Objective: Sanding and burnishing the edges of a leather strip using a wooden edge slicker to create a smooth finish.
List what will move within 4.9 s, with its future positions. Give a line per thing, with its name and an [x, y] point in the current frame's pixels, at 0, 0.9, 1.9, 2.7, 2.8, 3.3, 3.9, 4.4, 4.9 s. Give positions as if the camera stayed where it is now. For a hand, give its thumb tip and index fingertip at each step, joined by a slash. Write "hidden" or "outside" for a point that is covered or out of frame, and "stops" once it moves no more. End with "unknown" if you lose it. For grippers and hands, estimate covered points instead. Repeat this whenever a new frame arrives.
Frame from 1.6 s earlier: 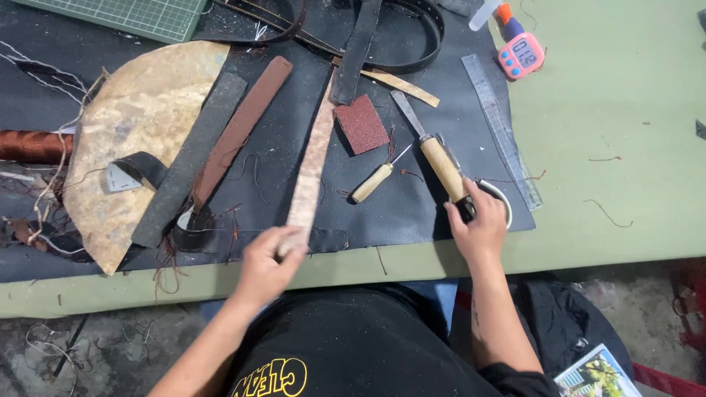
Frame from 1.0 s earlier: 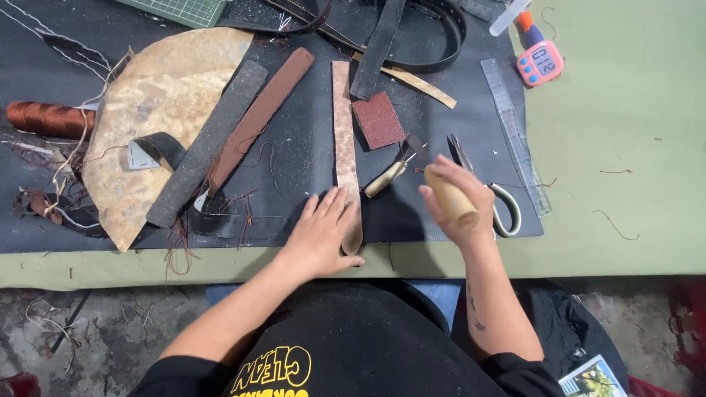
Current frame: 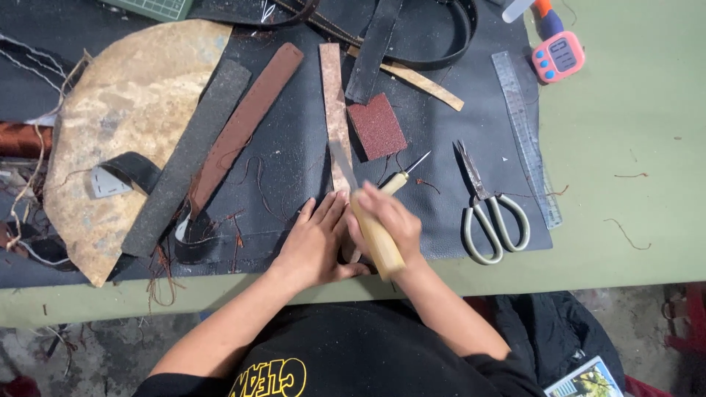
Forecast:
wooden-handled skiving knife: [364, 207] [370, 193] [361, 168] [373, 197] [364, 173] [377, 203] [376, 200] [380, 221] [379, 194]
left hand: [366, 277]/[352, 208] [369, 274]/[351, 206] [369, 271]/[352, 203] [366, 263]/[352, 205] [370, 260]/[353, 204] [364, 258]/[351, 205] stops
right hand: [349, 217]/[358, 199] [356, 201]/[365, 184] [348, 177]/[356, 159] [359, 208]/[368, 191] [352, 184]/[360, 168] [364, 216]/[371, 197] [363, 212]/[371, 195] [365, 229]/[374, 213] [366, 199]/[374, 185]

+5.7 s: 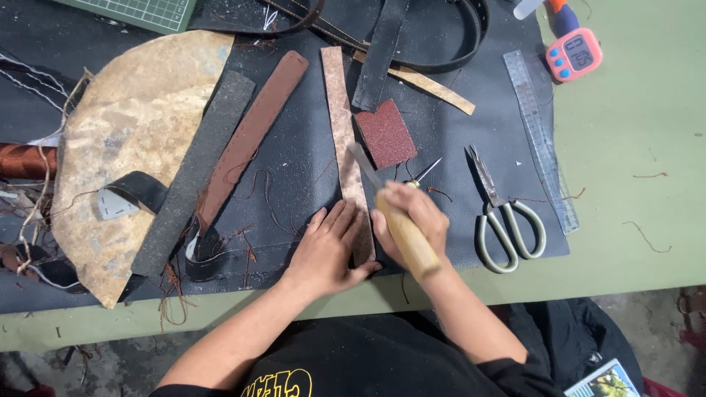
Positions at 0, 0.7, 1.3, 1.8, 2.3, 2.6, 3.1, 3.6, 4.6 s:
wooden-handled skiving knife: [388, 204] [379, 195] [371, 189] [369, 196] [376, 213] [367, 188] [366, 189] [365, 191] [375, 220]
left hand: [376, 270]/[362, 215] [380, 265]/[363, 216] [361, 233]/[356, 201] [363, 230]/[356, 191] [360, 225]/[358, 188] stops
right hand: [373, 212]/[382, 197] [363, 203]/[372, 187] [355, 198]/[363, 183] [352, 206]/[363, 191] [362, 221]/[370, 205] [351, 202]/[361, 182] [350, 198]/[360, 179] [349, 201]/[358, 183] [359, 229]/[367, 211]

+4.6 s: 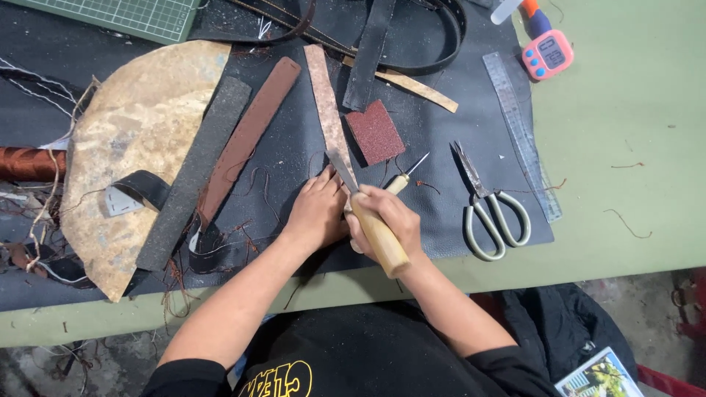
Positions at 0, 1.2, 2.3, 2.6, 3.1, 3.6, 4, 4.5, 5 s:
wooden-handled skiving knife: [363, 206] [353, 158] [367, 180] [358, 161] [353, 150] [349, 161] [354, 192] [352, 190] [359, 186]
right hand: [349, 216]/[355, 198] [341, 167]/[349, 151] [353, 189]/[361, 173] [342, 170]/[350, 152] [340, 157]/[345, 142] [334, 168]/[340, 151] [340, 201]/[348, 185] [338, 201]/[344, 183] [345, 195]/[351, 178]

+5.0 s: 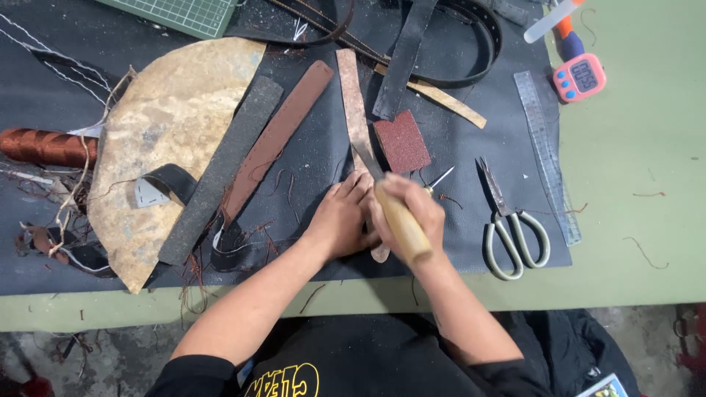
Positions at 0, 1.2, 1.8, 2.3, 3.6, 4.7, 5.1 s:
wooden-handled skiving knife: [387, 195] [395, 191] [395, 193] [399, 178] [405, 203] [404, 192] [393, 172]
right hand: [373, 203]/[381, 187] [379, 200]/[390, 185] [381, 202]/[392, 185] [385, 187]/[394, 171] [393, 214]/[401, 197] [391, 200]/[399, 183] [380, 180]/[389, 163]

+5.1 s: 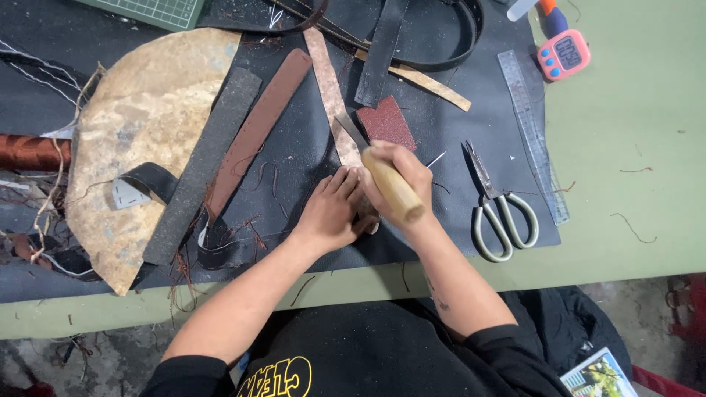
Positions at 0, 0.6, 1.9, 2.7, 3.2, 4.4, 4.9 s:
wooden-handled skiving knife: [374, 161] [376, 178] [371, 169] [391, 199] [389, 186] [381, 170] [481, 237]
left hand: [370, 224]/[361, 185] [372, 228]/[371, 197] [371, 229]/[367, 208] [375, 227]/[373, 197] [374, 226]/[374, 197] [374, 220]/[370, 199] [324, 144]/[346, 121]
right hand: [361, 170]/[369, 152] [361, 188]/[370, 170] [358, 180]/[368, 160] [379, 210]/[389, 193] [376, 197]/[384, 178] [368, 184]/[376, 165] [489, 240]/[485, 225]

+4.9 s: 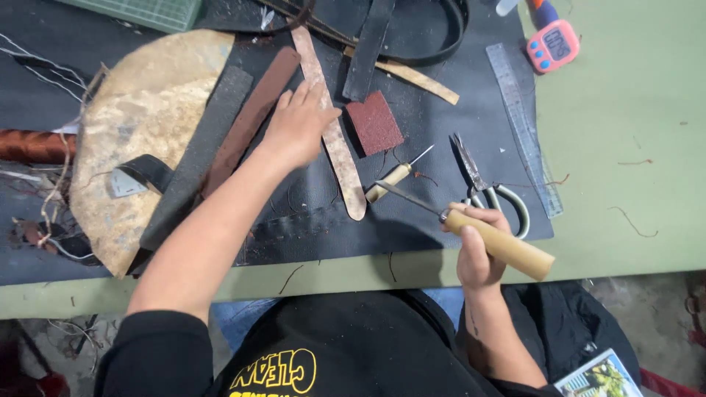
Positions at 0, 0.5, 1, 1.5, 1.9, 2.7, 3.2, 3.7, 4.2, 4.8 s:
mottled tan leather strip: [330, 124] [322, 132] [317, 126] [302, 85] [342, 194] stops
wooden-handled skiving knife: [460, 224] [471, 245] [474, 261] [528, 231] [407, 217] [346, 170] [348, 181] [352, 199] [348, 202] [354, 211]
left hand: [312, 137]/[334, 115] [324, 127]/[338, 118] [316, 140]/[338, 117] [314, 92]/[321, 80] [347, 189]/[316, 161] [352, 230]/[351, 204] [357, 232]/[353, 200] stops
right hand: [468, 226]/[465, 213] [475, 248]/[476, 235] [478, 265]/[482, 250] [552, 251]/[545, 226] [400, 230]/[407, 207] [336, 186]/[339, 167] [337, 195]/[340, 176] [339, 213]/[340, 194] [332, 217]/[334, 197] [340, 225]/[339, 206]

